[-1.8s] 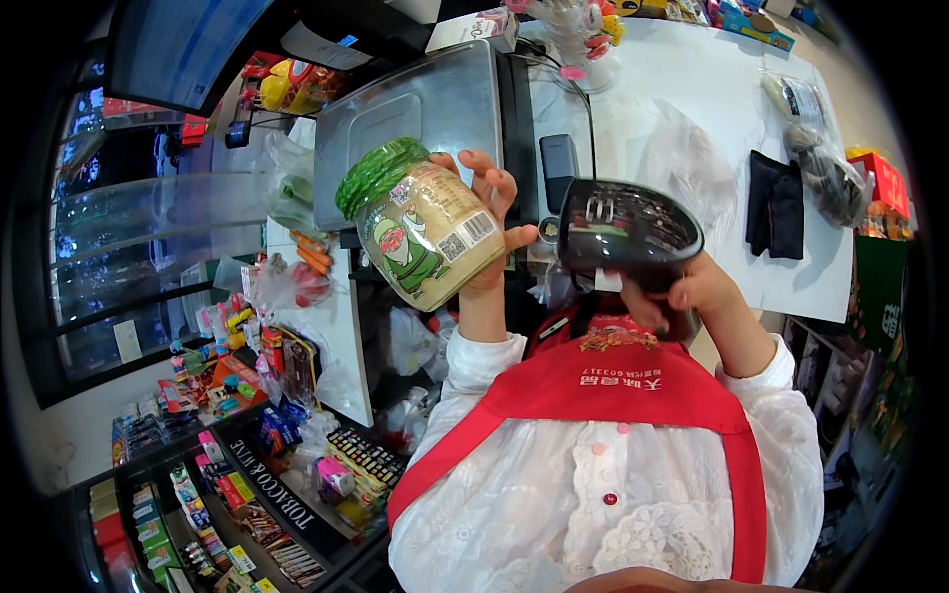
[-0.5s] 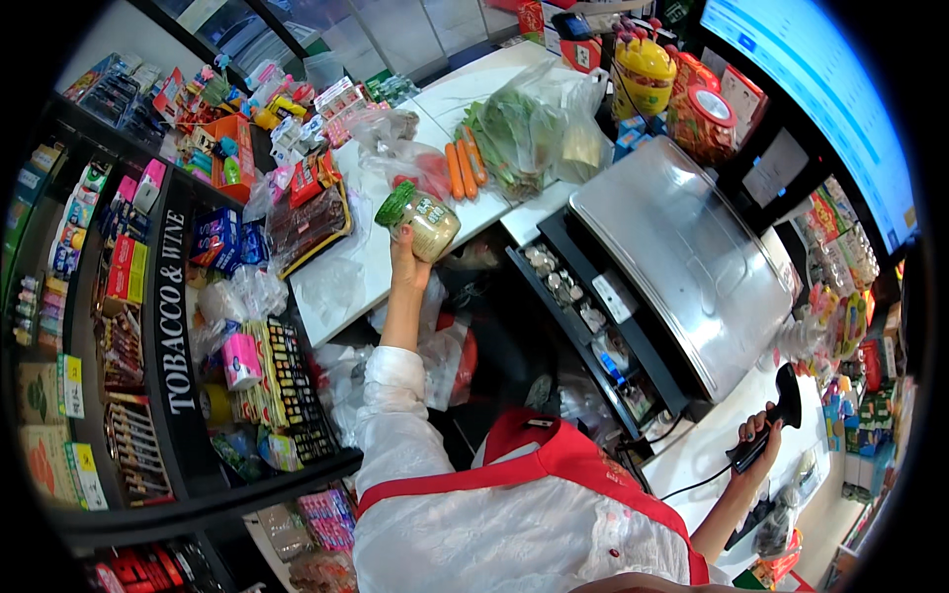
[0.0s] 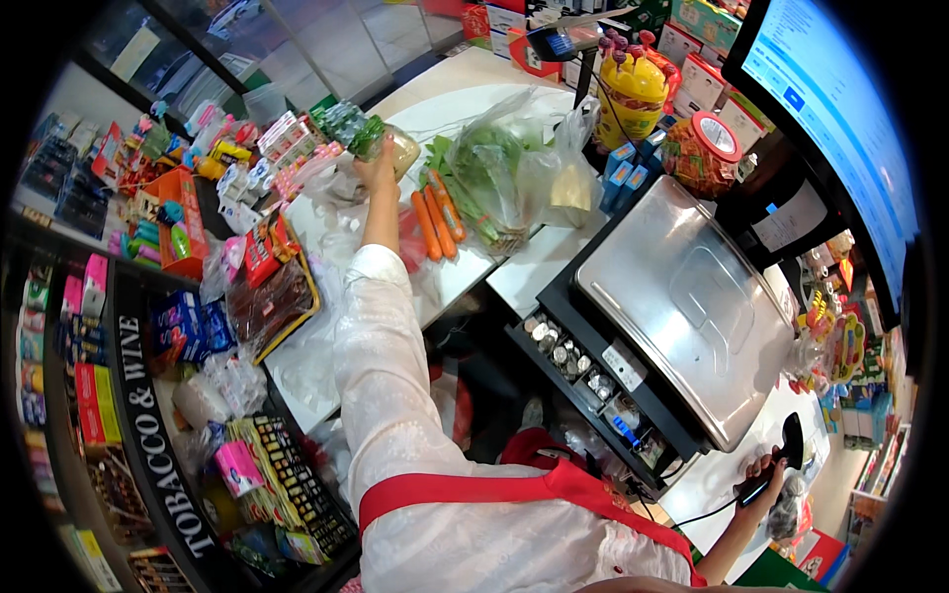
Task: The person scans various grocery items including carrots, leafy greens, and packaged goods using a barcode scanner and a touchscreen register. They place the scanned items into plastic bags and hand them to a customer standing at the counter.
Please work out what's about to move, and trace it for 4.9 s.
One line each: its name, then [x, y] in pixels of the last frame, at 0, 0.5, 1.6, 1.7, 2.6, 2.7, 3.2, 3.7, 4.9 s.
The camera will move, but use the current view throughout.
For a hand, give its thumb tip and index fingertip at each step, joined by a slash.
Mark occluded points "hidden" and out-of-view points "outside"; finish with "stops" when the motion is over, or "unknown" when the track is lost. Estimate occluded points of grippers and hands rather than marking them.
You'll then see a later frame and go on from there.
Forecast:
glass jar with green lid: [385, 147] [356, 166] hidden hidden hidden hidden [427, 177] stops
black handheld barcode scanner: [778, 457] [759, 442] [739, 404] [738, 398] [748, 420] stops
clear plastic bag with a small item: [763, 476] [763, 476] [763, 476] [763, 476] [778, 501] [790, 497] [785, 378] [720, 346] [707, 320]
left hand: [391, 137]/[365, 144] [416, 153]/[391, 150] [408, 158]/[386, 154] [411, 147]/[387, 141] [778, 476]/[804, 443] [748, 508]/[803, 451] [753, 336]/[762, 319] [684, 331]/[723, 258] [653, 306]/[698, 224]
right hand: [785, 458]/[776, 444] [759, 442]/[756, 439] [723, 414]/[733, 417] [722, 413]/[738, 413] [785, 488]/[783, 482] [790, 495]/[789, 487] [811, 411]/[810, 396] [828, 327]/[846, 292] [872, 249]/[887, 225]

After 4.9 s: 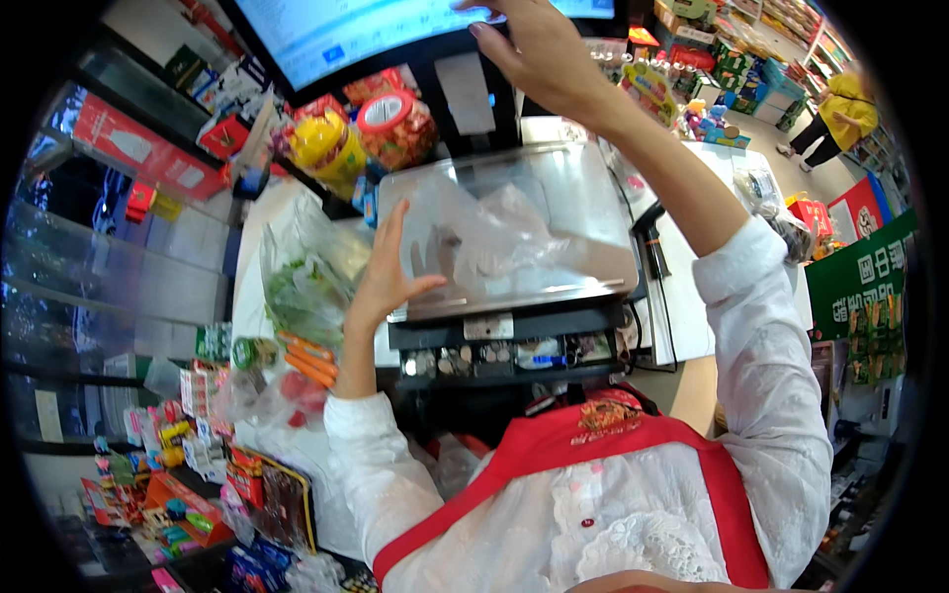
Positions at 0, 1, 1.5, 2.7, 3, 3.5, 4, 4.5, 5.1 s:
clear plastic bag with a small item: [489, 240] [365, 282] hidden hidden hidden hidden hidden hidden hidden
clear plastic bag of grey shrimp: [793, 240] [793, 240] [793, 240] [790, 228] [787, 219] [791, 228] [794, 231] [807, 226] [800, 213]
left hand: [443, 279]/[402, 201] [315, 282]/[312, 279] [325, 285]/[321, 291] [741, 190]/[749, 172] [744, 191]/[736, 191] [764, 226]/[760, 218] [768, 226]/[768, 222] [795, 195]/[795, 194] [788, 105]/[792, 91]
right hand: [489, 34]/outside [603, 264]/[589, 248] [750, 248]/[753, 240] [775, 230]/[780, 232] [774, 230]/[779, 232] [778, 241]/[783, 242] [789, 247]/[794, 241] [826, 231]/[825, 226] [826, 178]/[830, 168]

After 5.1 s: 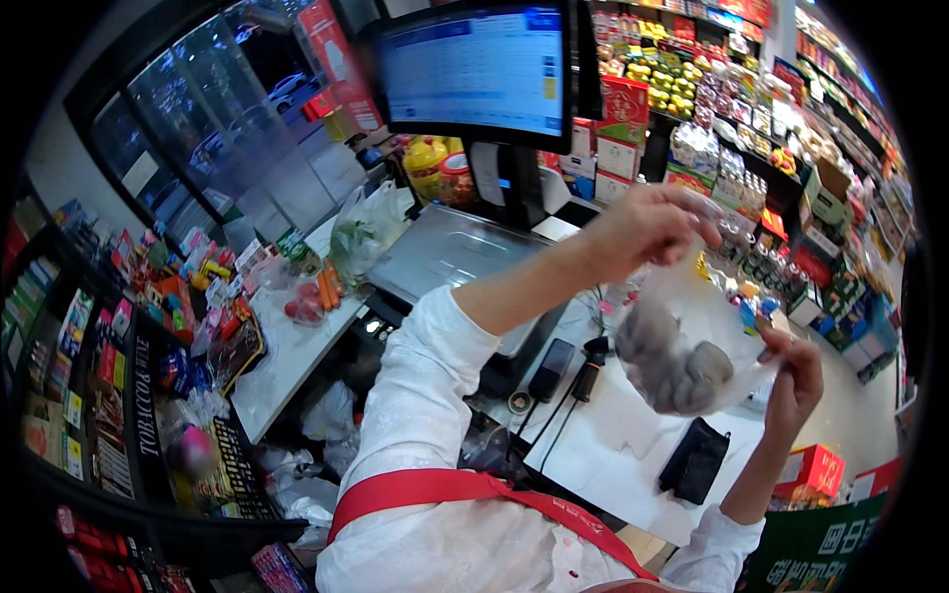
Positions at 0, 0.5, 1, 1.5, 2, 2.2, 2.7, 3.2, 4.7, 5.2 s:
clear plastic bag of grey shrimp: [676, 360] [460, 226] [450, 251] [452, 244] [452, 244] [452, 244] [448, 248] [446, 248] [319, 210] [315, 210]
left hand: [688, 226]/[716, 217] [438, 141]/[453, 134] [444, 229]/[464, 226] [409, 218]/[423, 203] [396, 203]/[408, 186] [407, 200]/[417, 182] [424, 207]/[440, 196] [442, 225]/[481, 225] [331, 192]/[334, 189] [332, 196]/[337, 196]
right hand: [782, 365]/[783, 347] [546, 199]/[524, 174] [496, 234]/[492, 209] [482, 116]/[482, 88] [485, 166]/[487, 150] [486, 194]/[488, 184] [473, 231]/[476, 213] [446, 254]/[434, 226] [244, 228]/[242, 208] unknown

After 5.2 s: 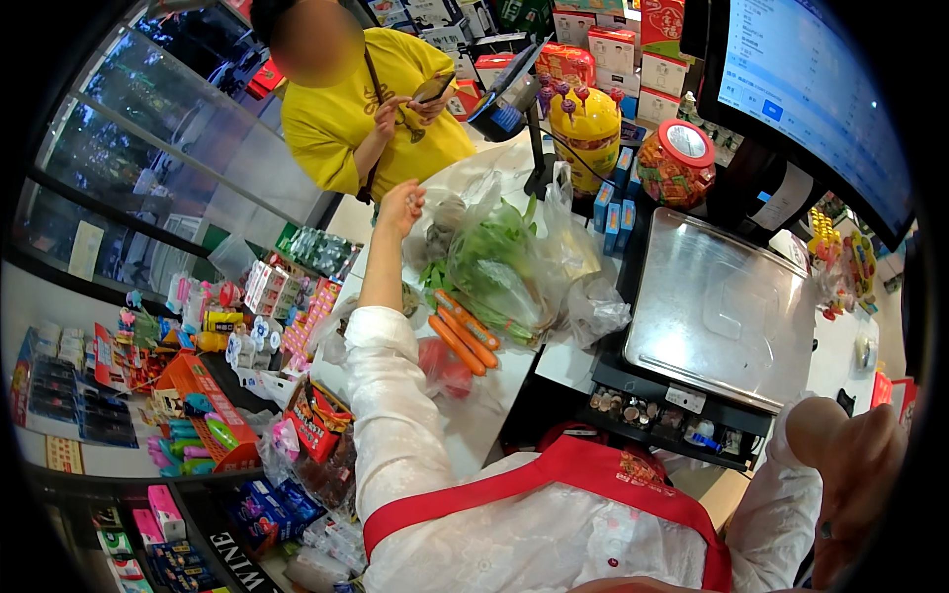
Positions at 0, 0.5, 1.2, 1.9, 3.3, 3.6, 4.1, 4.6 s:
clear food packet with white label: [866, 351] [866, 351] [866, 351] [869, 356] [796, 334] [716, 342] [698, 353] [694, 359]
left hand: [410, 183]/[414, 179] [390, 206]/[380, 204] [620, 239]/[636, 220] [650, 333]/[661, 310] [779, 356]/[782, 327] [712, 366]/[723, 333] [692, 375]/[700, 344] [686, 379]/[697, 352]

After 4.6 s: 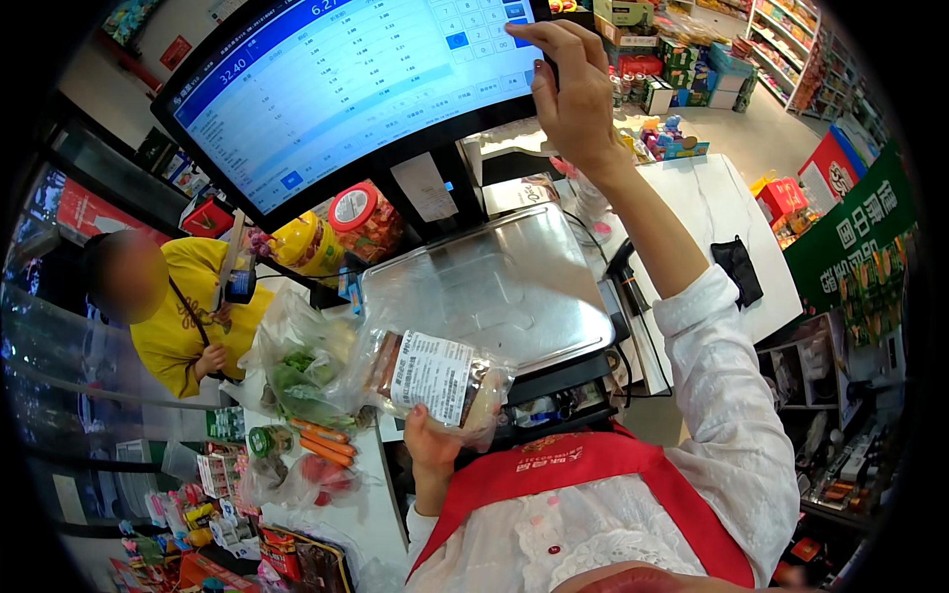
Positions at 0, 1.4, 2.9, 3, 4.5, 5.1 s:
clear food packet with white label: [432, 378] [409, 394] [402, 400] [402, 401] [389, 409] [392, 409]
left hand: [413, 404]/[443, 366] [399, 419]/[409, 386] [389, 427]/[399, 391] [388, 429]/[397, 394] [375, 435]/[383, 402] unknown
right hand: [537, 61]/[520, 26] [368, 111]/[333, 88] [398, 162]/[392, 156] [394, 177]/[389, 171] [385, 124]/[367, 102] [408, 113]/[391, 76]

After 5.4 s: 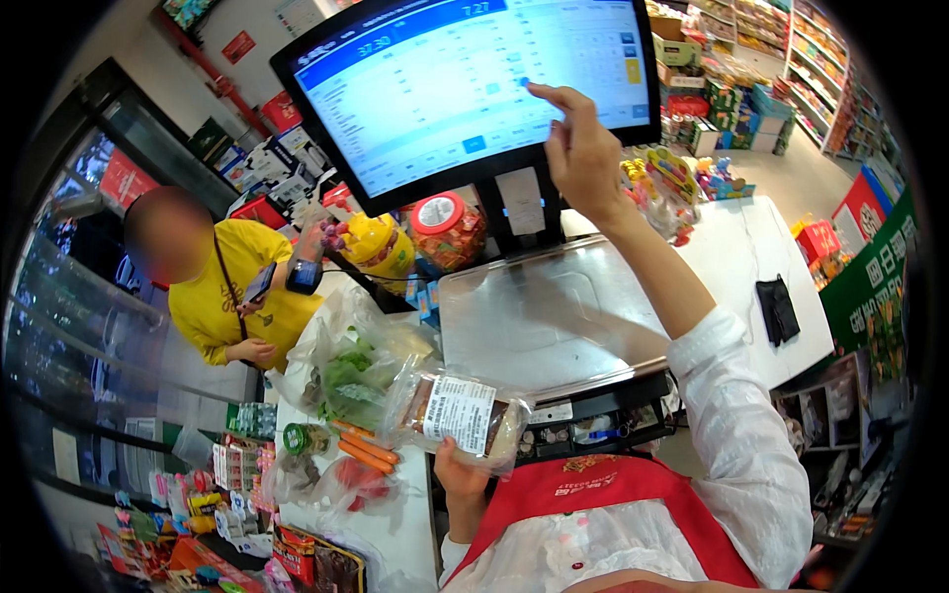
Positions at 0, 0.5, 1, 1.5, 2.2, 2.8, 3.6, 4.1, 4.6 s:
clear food packet with white label: [458, 415] [459, 411] [462, 413] [449, 413] [461, 440] [375, 466] [351, 438] [363, 464] [363, 464]
left hand: [443, 438]/[455, 407] [442, 436]/[453, 404] [449, 436]/[454, 402] [443, 438]/[446, 401] [462, 447]/[463, 409] [366, 473]/[364, 465] [341, 443]/[326, 447] [547, 590]/[550, 543] unknown
right hand: [551, 125]/[547, 91] [628, 47]/[642, 17] [549, 42]/[546, 6] [484, 394]/[458, 345] [688, 301]/[681, 271] [751, 310]/[762, 301] [777, 315]/[782, 311] [784, 306]/[784, 301] [775, 296]/[781, 293]

